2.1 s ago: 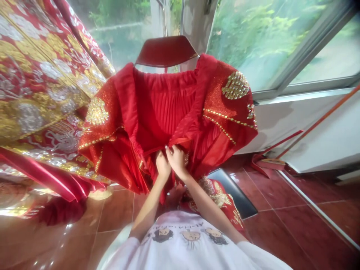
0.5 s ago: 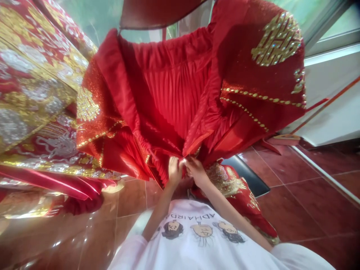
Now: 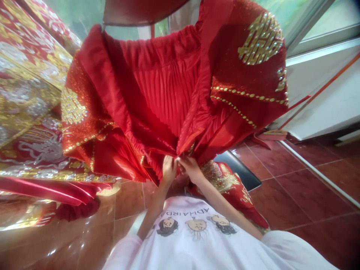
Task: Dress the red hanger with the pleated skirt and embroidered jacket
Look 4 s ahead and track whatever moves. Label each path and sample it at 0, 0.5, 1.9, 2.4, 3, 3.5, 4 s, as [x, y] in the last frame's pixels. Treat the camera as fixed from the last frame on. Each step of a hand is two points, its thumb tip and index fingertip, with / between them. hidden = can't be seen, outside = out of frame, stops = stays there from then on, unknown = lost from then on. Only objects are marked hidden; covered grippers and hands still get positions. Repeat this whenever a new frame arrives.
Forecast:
red pleated skirt: [172, 105] [174, 105] [173, 113] [172, 114] [173, 115] [173, 116] [170, 118]
left hand: [175, 159]/[178, 158] [177, 161]/[177, 159] [170, 152]/[172, 157] [167, 148]/[170, 154] [169, 152]/[172, 152] [173, 155]/[174, 154] [165, 151]/[171, 150]
right hand: [178, 158]/[180, 163] [177, 163]/[180, 164] [168, 142]/[174, 147] [166, 138]/[173, 140] [159, 139]/[160, 142] [169, 141]/[168, 147] [180, 141]/[180, 135]

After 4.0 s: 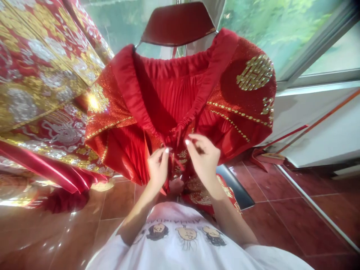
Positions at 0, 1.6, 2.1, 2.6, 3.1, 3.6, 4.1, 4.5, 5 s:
red pleated skirt: [177, 120] [177, 119] [179, 117] [178, 118] [178, 125] [182, 125] [181, 128] [182, 126] [184, 124]
left hand: [168, 149]/[173, 150] [169, 145]/[158, 148] [168, 152]/[166, 156] [171, 167]/[171, 166] [168, 143]/[166, 146] [97, 95]/[98, 99] [171, 126]/[165, 115] [162, 109]/[167, 119] [118, 58]/[94, 63]
right hand: [184, 141]/[184, 137] [170, 156]/[169, 157] [168, 156]/[169, 157] [176, 153]/[176, 154] [185, 147]/[182, 141] [239, 89]/[242, 100] [189, 100]/[185, 104] [195, 104]/[187, 109] [252, 43]/[251, 41]

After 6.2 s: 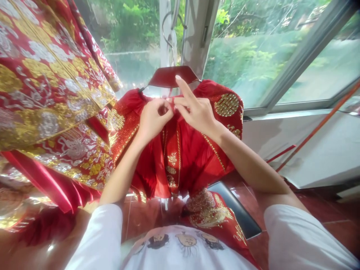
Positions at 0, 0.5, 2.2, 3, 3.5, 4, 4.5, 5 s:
left hand: [169, 111]/[169, 114] [151, 114]/[152, 116] [137, 103]/[135, 92] [135, 91]/[118, 107] [130, 117]/[116, 109] [146, 145]/[144, 150] [126, 106]/[121, 98] [130, 100]/[125, 100]
right hand: [179, 105]/[168, 83] [194, 106]/[184, 83] [214, 84]/[222, 93] [211, 80]/[224, 89] [224, 96]/[228, 92] [209, 133]/[207, 126] [238, 99]/[246, 88] [230, 87]/[223, 97]

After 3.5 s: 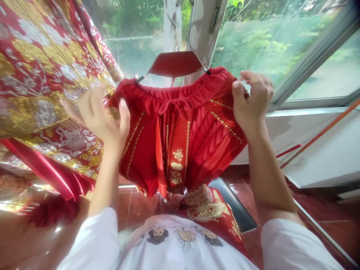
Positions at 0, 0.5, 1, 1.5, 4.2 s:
red pleated skirt: [177, 131] [173, 127] [174, 130] [172, 133] [185, 128]
left hand: [127, 107]/[113, 99] [145, 139]/[143, 144] [124, 96]/[119, 88] [128, 90]/[124, 90] unknown
right hand: [230, 87]/[235, 83] [211, 128]/[210, 120] [246, 90]/[256, 78] [238, 77]/[229, 90] unknown

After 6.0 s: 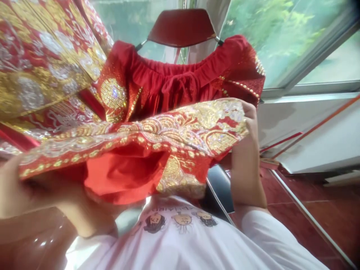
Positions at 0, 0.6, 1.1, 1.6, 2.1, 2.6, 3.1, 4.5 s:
red jacket with gold embroidery: hidden hidden [116, 175] [122, 165] [121, 182] [104, 194] [85, 129] [96, 69]

